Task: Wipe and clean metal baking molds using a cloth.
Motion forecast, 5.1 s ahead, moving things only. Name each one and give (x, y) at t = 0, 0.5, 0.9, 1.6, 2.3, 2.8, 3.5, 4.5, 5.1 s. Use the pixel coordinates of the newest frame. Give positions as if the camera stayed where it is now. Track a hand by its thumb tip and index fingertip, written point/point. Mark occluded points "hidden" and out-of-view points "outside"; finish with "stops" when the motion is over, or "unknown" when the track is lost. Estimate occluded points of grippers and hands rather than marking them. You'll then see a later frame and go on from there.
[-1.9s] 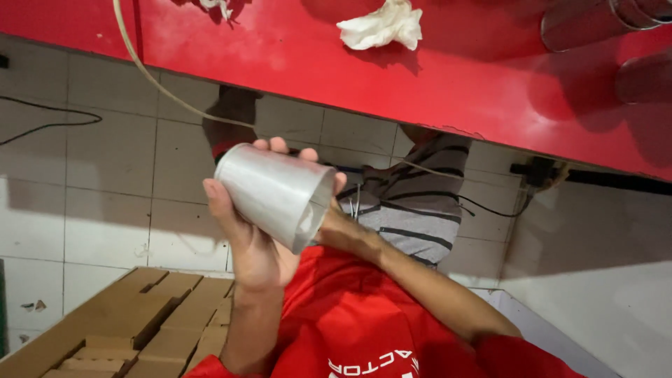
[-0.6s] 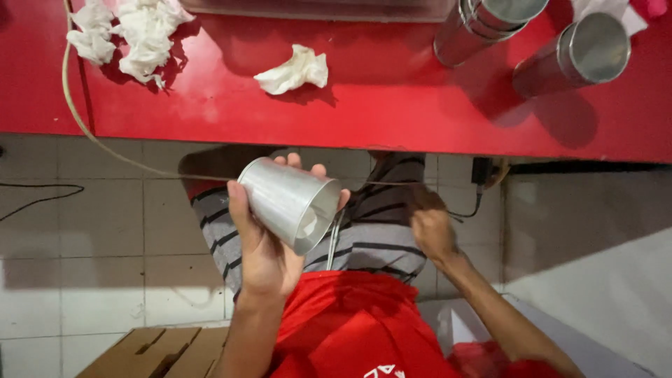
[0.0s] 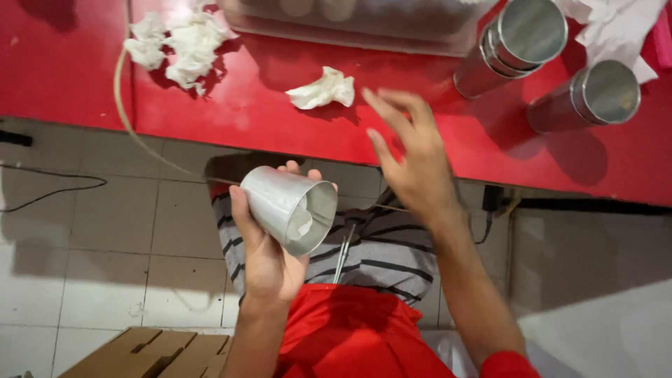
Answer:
silver metal baking mold: (289, 208) (278, 212) (309, 243) (299, 265) (292, 265) (299, 255) (311, 252) (297, 239) (327, 263)
white wiping tissue: (300, 223) hidden hidden (333, 311) (376, 311) (328, 313) hidden hidden (366, 303)
left hand: (227, 192)/(278, 171) (217, 202)/(269, 176) (255, 229)/(301, 204) (240, 251)/(292, 228) (226, 253)/(280, 225) (230, 251)/(289, 213) (251, 247)/(305, 217) (239, 242)/(285, 207) (274, 265)/(311, 221)
right hand: (371, 136)/(368, 92) (321, 253)/(295, 229) (320, 272)/(312, 251) (340, 311)/(321, 296) (381, 328)/(379, 312) (337, 321)/(327, 306) (333, 297)/(315, 275) (332, 284)/(315, 270) (364, 318)/(353, 302)

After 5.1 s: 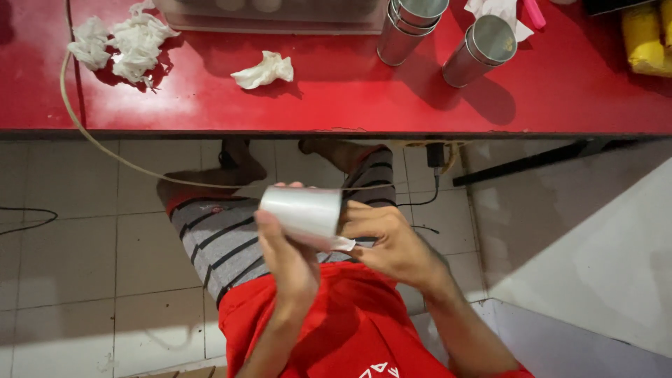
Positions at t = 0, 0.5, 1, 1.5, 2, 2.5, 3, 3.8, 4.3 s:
silver metal baking mold: (302, 215) (315, 230) (333, 244) (293, 250) (291, 230) (302, 207) (248, 212) (306, 233) (303, 243)
white wiping tissue: (342, 244) hidden hidden hidden hidden hidden (407, 199) (361, 234) (333, 256)
left hand: (255, 217)/(282, 187) (262, 229)/(292, 201) (308, 260)/(306, 220) (234, 243)/(287, 248) (243, 236)/(274, 211) (256, 190)/(280, 205) (207, 199)/(241, 189) (258, 229)/(282, 210) (248, 230)/(294, 227)
right hand: (344, 258)/(331, 244) (324, 292)/(312, 258) (355, 269)/(333, 257) (317, 302)/(301, 279) (326, 261)/(295, 229) (325, 260)/(305, 234) (434, 209)/(420, 194) (336, 246)/(322, 227) (323, 277)/(312, 252)

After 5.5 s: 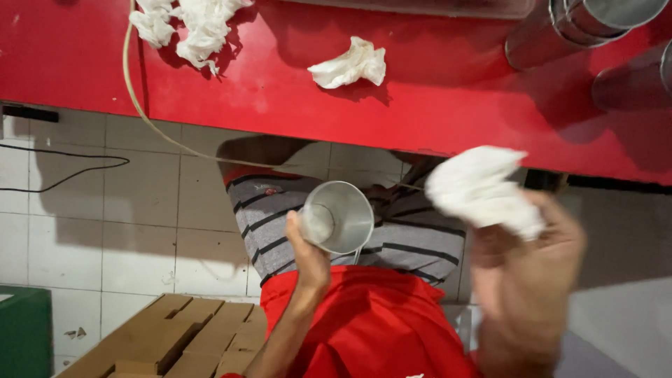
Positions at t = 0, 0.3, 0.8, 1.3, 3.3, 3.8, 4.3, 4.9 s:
silver metal baking mold: (335, 217) (352, 214) (375, 240) (369, 233) (388, 209) (375, 203) (386, 209) (387, 225)
white wiping tissue: (481, 190) (490, 211) (387, 195) (394, 199) (438, 180) (422, 175) (437, 182) (439, 196)
left hand: (287, 218)/(324, 204) (304, 206)/(345, 202) (321, 226)/(371, 226) (314, 216)/(366, 220) unknown
right hand: (495, 216)/(499, 200) (503, 234)/(517, 222) (378, 207)/(380, 189) (396, 207)/(375, 187) (414, 188)/(406, 169) (405, 180)/(392, 164) (421, 188)/(407, 170) (423, 203)/(409, 184)

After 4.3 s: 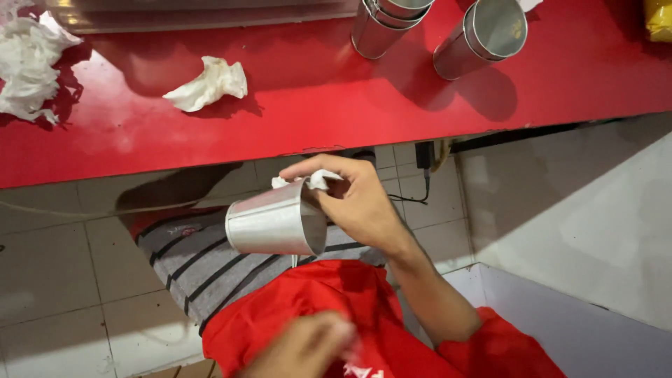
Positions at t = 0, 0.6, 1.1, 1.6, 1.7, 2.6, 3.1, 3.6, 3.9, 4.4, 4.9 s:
silver metal baking mold: (276, 219) (277, 235) (272, 238) (287, 231) (291, 224) (276, 229) (291, 240) (292, 227) (302, 242) (302, 235) (295, 222)
white wiping tissue: (317, 180) (318, 192) (315, 192) (329, 188) (335, 184) (310, 194) (314, 204) (336, 199) (330, 202) (325, 200) (336, 190)
right hand: (305, 189)/(285, 176) (308, 203)/(286, 190) (308, 205)/(278, 188) (312, 194)/(296, 185) (322, 193)/(303, 181) (295, 198)/(287, 179) (301, 208)/(291, 186) (318, 201)/(312, 184) (318, 207)/(304, 192) (311, 208)/(301, 189) (316, 198)/(311, 179)

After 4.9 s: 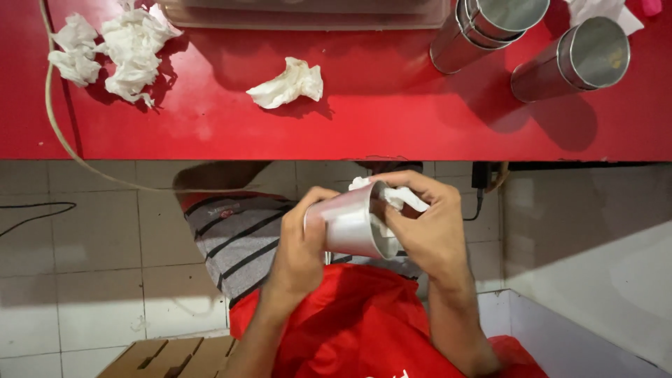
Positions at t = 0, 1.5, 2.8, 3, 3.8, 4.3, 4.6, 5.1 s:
silver metal baking mold: (351, 222) (348, 228) (348, 240) (352, 230) (354, 235) (351, 235) (355, 245) (349, 235)
white wiping tissue: (395, 196) (384, 201) (385, 209) (391, 203) (387, 206) (391, 201) (386, 213) (390, 207)
left hand: (322, 221)/(343, 210) (309, 219)/(339, 223) (329, 237)/(334, 224) (352, 261)/(327, 206) (302, 228)/(336, 220) (322, 256)/(333, 209) (309, 223)/(331, 245) (301, 227)/(324, 222)
right hand: (374, 201)/(371, 182) (364, 207)/(359, 192) (368, 218)/(356, 203) (367, 211)/(363, 193) (366, 216)/(357, 198) (372, 209)/(366, 191) (373, 226)/(357, 206) (367, 222)/(354, 197)

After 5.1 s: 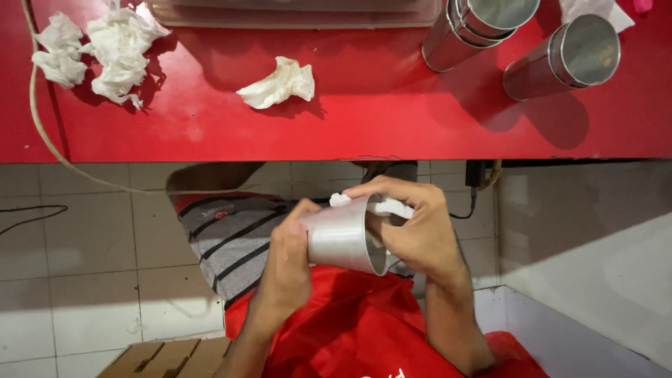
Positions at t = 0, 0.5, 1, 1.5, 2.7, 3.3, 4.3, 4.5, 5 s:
silver metal baking mold: (344, 235) (351, 225) (354, 227) (354, 235) (355, 242) (333, 237) (341, 243) (350, 238) (342, 215)
white wiping tissue: (385, 207) (393, 195) (394, 194) (390, 200) (389, 206) (377, 212) (378, 211) (374, 203) (387, 192)
left hand: (295, 228)/(319, 221) (317, 247)/(324, 209) (301, 253)/(332, 206) (299, 222)/(335, 232) (301, 223)/(330, 255) (283, 235)/(321, 228) (310, 238)/(324, 232) (300, 217)/(332, 237) (317, 240)/(317, 198)
right hand: (363, 222)/(350, 197) (364, 214)/(361, 186) (375, 200)/(369, 181) (371, 208)/(361, 188) (373, 222)/(359, 195) (355, 223)/(346, 200) (365, 225)/(352, 201) (364, 212)/(353, 191) (367, 198)/(364, 178)

